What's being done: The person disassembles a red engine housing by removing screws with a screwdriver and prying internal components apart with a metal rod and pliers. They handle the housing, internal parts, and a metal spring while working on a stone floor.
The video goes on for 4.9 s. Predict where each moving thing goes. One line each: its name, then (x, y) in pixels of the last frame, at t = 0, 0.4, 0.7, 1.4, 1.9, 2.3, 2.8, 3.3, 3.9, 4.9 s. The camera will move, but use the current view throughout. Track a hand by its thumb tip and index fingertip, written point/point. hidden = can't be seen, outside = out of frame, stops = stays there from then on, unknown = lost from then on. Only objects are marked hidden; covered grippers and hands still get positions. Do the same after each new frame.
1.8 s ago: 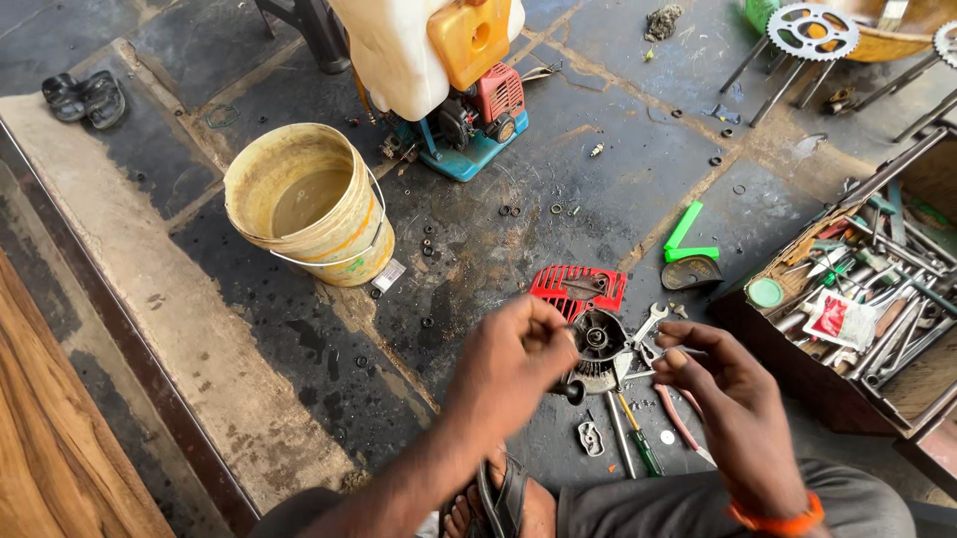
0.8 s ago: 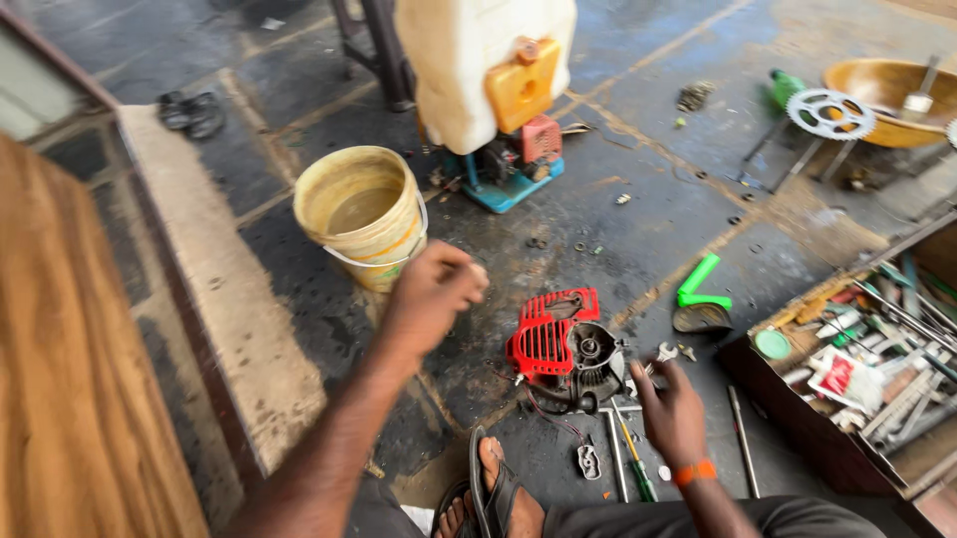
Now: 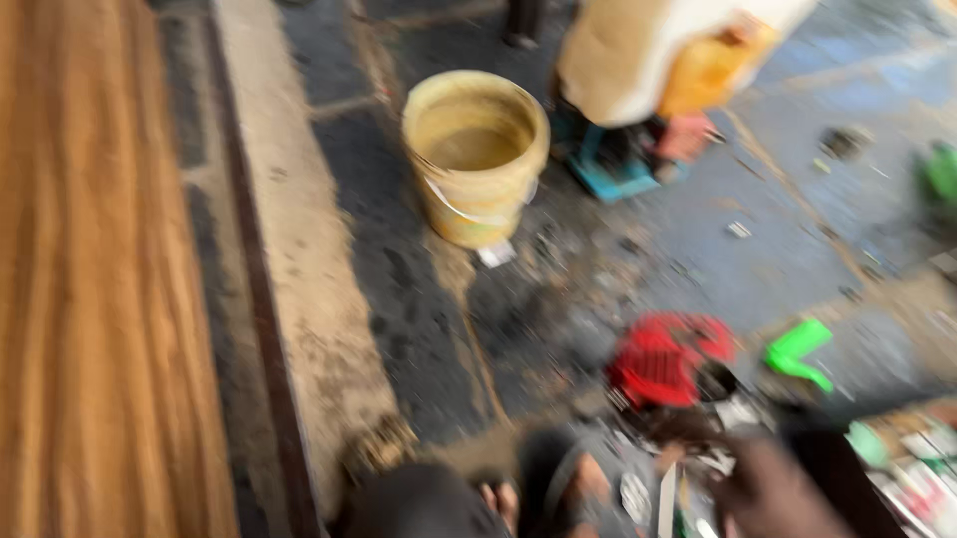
small engine with red housing: (673, 374) (688, 417) (639, 323) (741, 400) (741, 400) (741, 400) (729, 384) (752, 382) (792, 405) (882, 456)
small black ring seal: hidden hidden hidden hidden hidden (629, 505) hidden hidden hidden (712, 426)
left hand: (457, 408)/(461, 400) (470, 401)/(479, 397) (485, 422)/(494, 415) (348, 337)/(358, 334) (575, 463)/(570, 460) (618, 496)/(627, 511) (618, 338)/(609, 344) (681, 357)/(641, 313) (691, 396)/(654, 314) (704, 401)/(679, 329)
right hand: (684, 452)/(696, 418) (708, 416)/(711, 378) (659, 306)/(673, 278) (725, 389)/(751, 391) outside (635, 511)/(627, 500) (705, 344)/(696, 340) (702, 393)/(692, 368) (714, 393)/(702, 374) (724, 431)/(713, 429)

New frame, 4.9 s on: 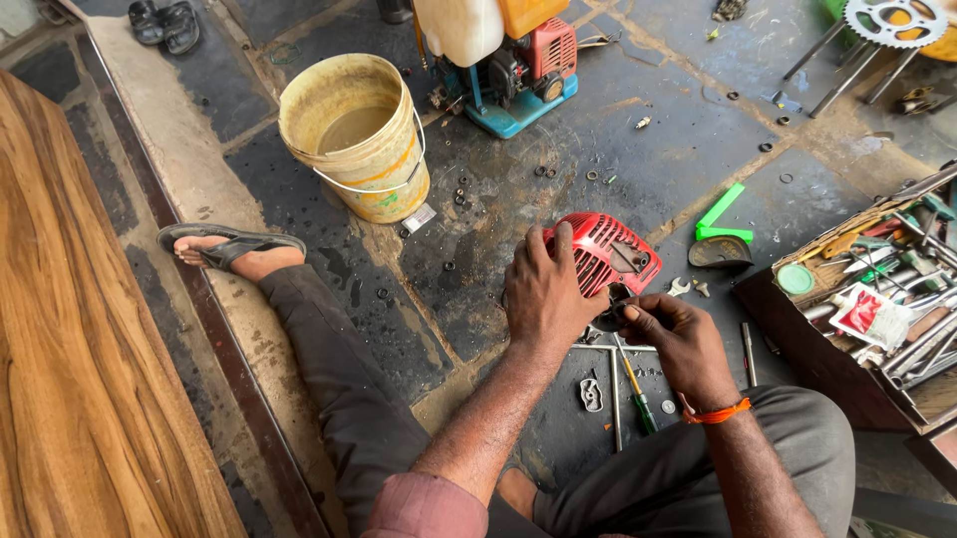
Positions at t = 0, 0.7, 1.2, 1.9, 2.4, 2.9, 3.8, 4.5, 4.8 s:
small engine with red housing: (607, 269) (605, 262) (606, 269) (622, 249) (651, 245) (641, 257) (662, 242) (691, 234) (691, 237)
left hand: (603, 286)/(559, 221) (609, 293)/(564, 225) (610, 316)/(572, 225) (612, 310)/(573, 224) (613, 315)/(571, 229) (615, 316)/(568, 231) stops
right hand: (630, 310)/(623, 312) (621, 325)/(624, 307) (620, 323)/(632, 312) (631, 314)/(632, 316) (623, 311)/(628, 315) (624, 316)/(626, 316) (617, 334)/(630, 320) (613, 326)/(627, 317) (614, 326)/(615, 318)

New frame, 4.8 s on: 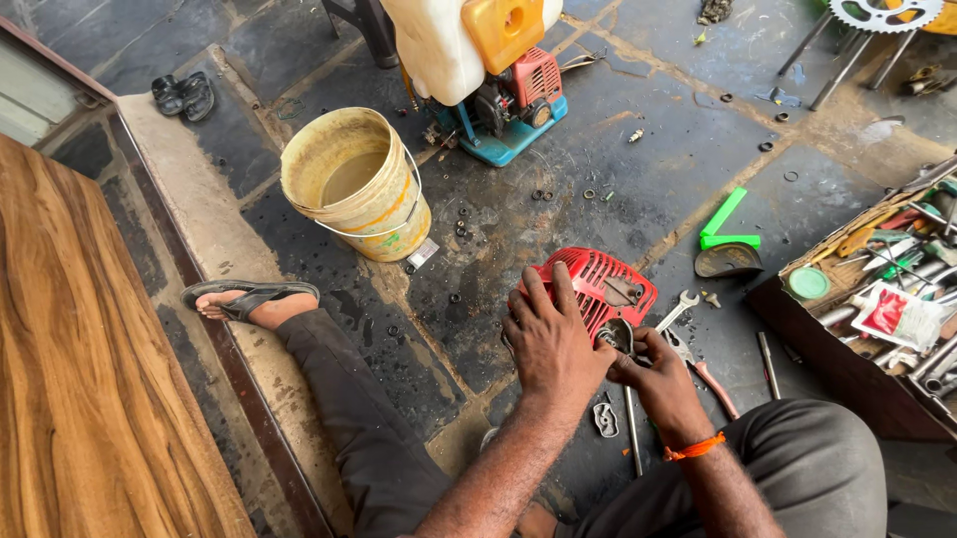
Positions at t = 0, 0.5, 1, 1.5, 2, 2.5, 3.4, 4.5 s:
small engine with red housing: (601, 300) (602, 297) (599, 298) (575, 300) (565, 295) (551, 297) (553, 304) (552, 288)
metal T-handle socket wrench: (631, 417) (631, 417) (631, 417) (631, 417) (631, 417) (622, 381) (705, 362) (505, 313)
left hand: (613, 349)/(550, 264) (608, 343)/(549, 264) (607, 347)/(546, 264) (571, 330)/(520, 252) (564, 317)/(501, 259) (574, 341)/(500, 267) (583, 345)/(512, 257) (596, 342)/(506, 260)
right hand: (612, 352)/(614, 343) (609, 351)/(618, 349) (605, 353)/(616, 350) (639, 402)/(657, 408) (632, 429)/(650, 416) (643, 397)/(647, 397) (719, 368)/(717, 371) (659, 328)/(652, 291)

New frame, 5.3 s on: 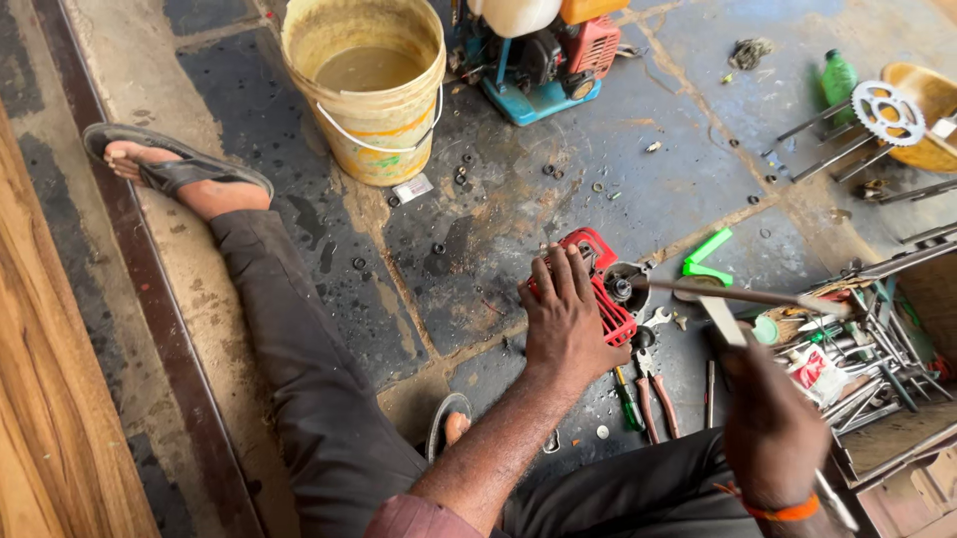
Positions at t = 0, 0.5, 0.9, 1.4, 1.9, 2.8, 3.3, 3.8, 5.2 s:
metal T-handle socket wrench: (730, 332) (738, 334) (708, 313) (777, 287) (717, 313) (761, 338) (758, 334) (736, 341) (757, 345)
left hand: (629, 356)/(566, 250) (626, 351)/(568, 248) (622, 360)/(567, 252) (621, 361)/(566, 253) (626, 367)/(571, 256) (614, 361)/(573, 248) (619, 361)/(576, 245) (619, 362)/(577, 251) (621, 323)/(621, 253)
right hand: (753, 353)/(757, 327) (725, 372)/(735, 330) (720, 343)/(724, 301) (769, 331)/(776, 297) (713, 348)/(711, 311) (759, 365)/(777, 336) (737, 368)/(746, 332) (731, 374)/(733, 340) (762, 415)/(772, 392)

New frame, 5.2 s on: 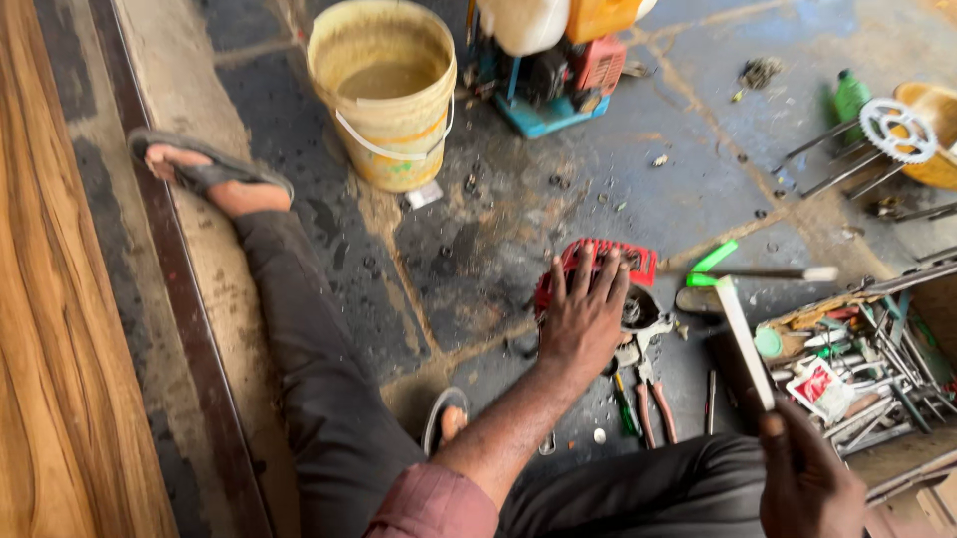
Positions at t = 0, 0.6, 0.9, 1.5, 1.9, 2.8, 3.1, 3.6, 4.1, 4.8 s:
metal T-handle socket wrench: (748, 351) (746, 351) (763, 356) (800, 370) (820, 376) (749, 380) (736, 383) (756, 393) (726, 379) (752, 366)
left hand: (620, 332)/(620, 263) (609, 326)/(621, 268) (625, 336)/(620, 267) (624, 334)/(620, 269) (626, 338)/(620, 270) (629, 339)/(619, 267) (629, 336)/(618, 264) (631, 340)/(621, 267) (639, 333)/(572, 250) (649, 339)/(578, 251)
right hand: (757, 425)/(769, 403) (753, 426)/(766, 407) (765, 437)/(777, 416) (777, 454)/(783, 430) (813, 460)/(810, 433) (765, 460)/(769, 439) (754, 469)/(767, 444) (781, 456)/(790, 441) (759, 450)/(771, 421) (747, 436)/(758, 414)

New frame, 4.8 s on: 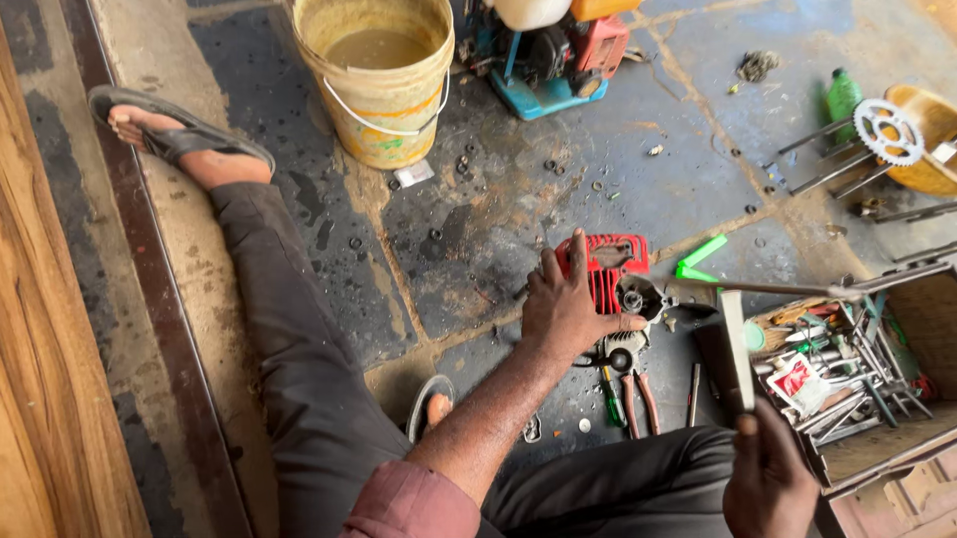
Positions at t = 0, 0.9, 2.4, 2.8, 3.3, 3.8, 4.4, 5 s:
small engine with red housing: (607, 290) (600, 284) (607, 309) (607, 308) (605, 305) (607, 302) (606, 321) (614, 309)
metal T-handle socket wrench: (740, 356) (746, 356) (715, 326) (686, 329) (719, 325) (720, 314) (670, 339) (682, 338)
left hand: (641, 327)/(572, 235) (639, 327)/(559, 235) (610, 321)/(548, 257) (616, 314)/(551, 257) (613, 307)/(548, 253) (612, 307)/(540, 269) (621, 343)/(530, 291) (636, 346)/(545, 280)
right hand: (732, 424)/(743, 403) (723, 415)/(733, 402) (716, 389)/(715, 366) (703, 387)/(715, 368) (722, 387)/(729, 365) (719, 383)/(729, 362) (689, 411)/(701, 390) (688, 408)/(700, 391)

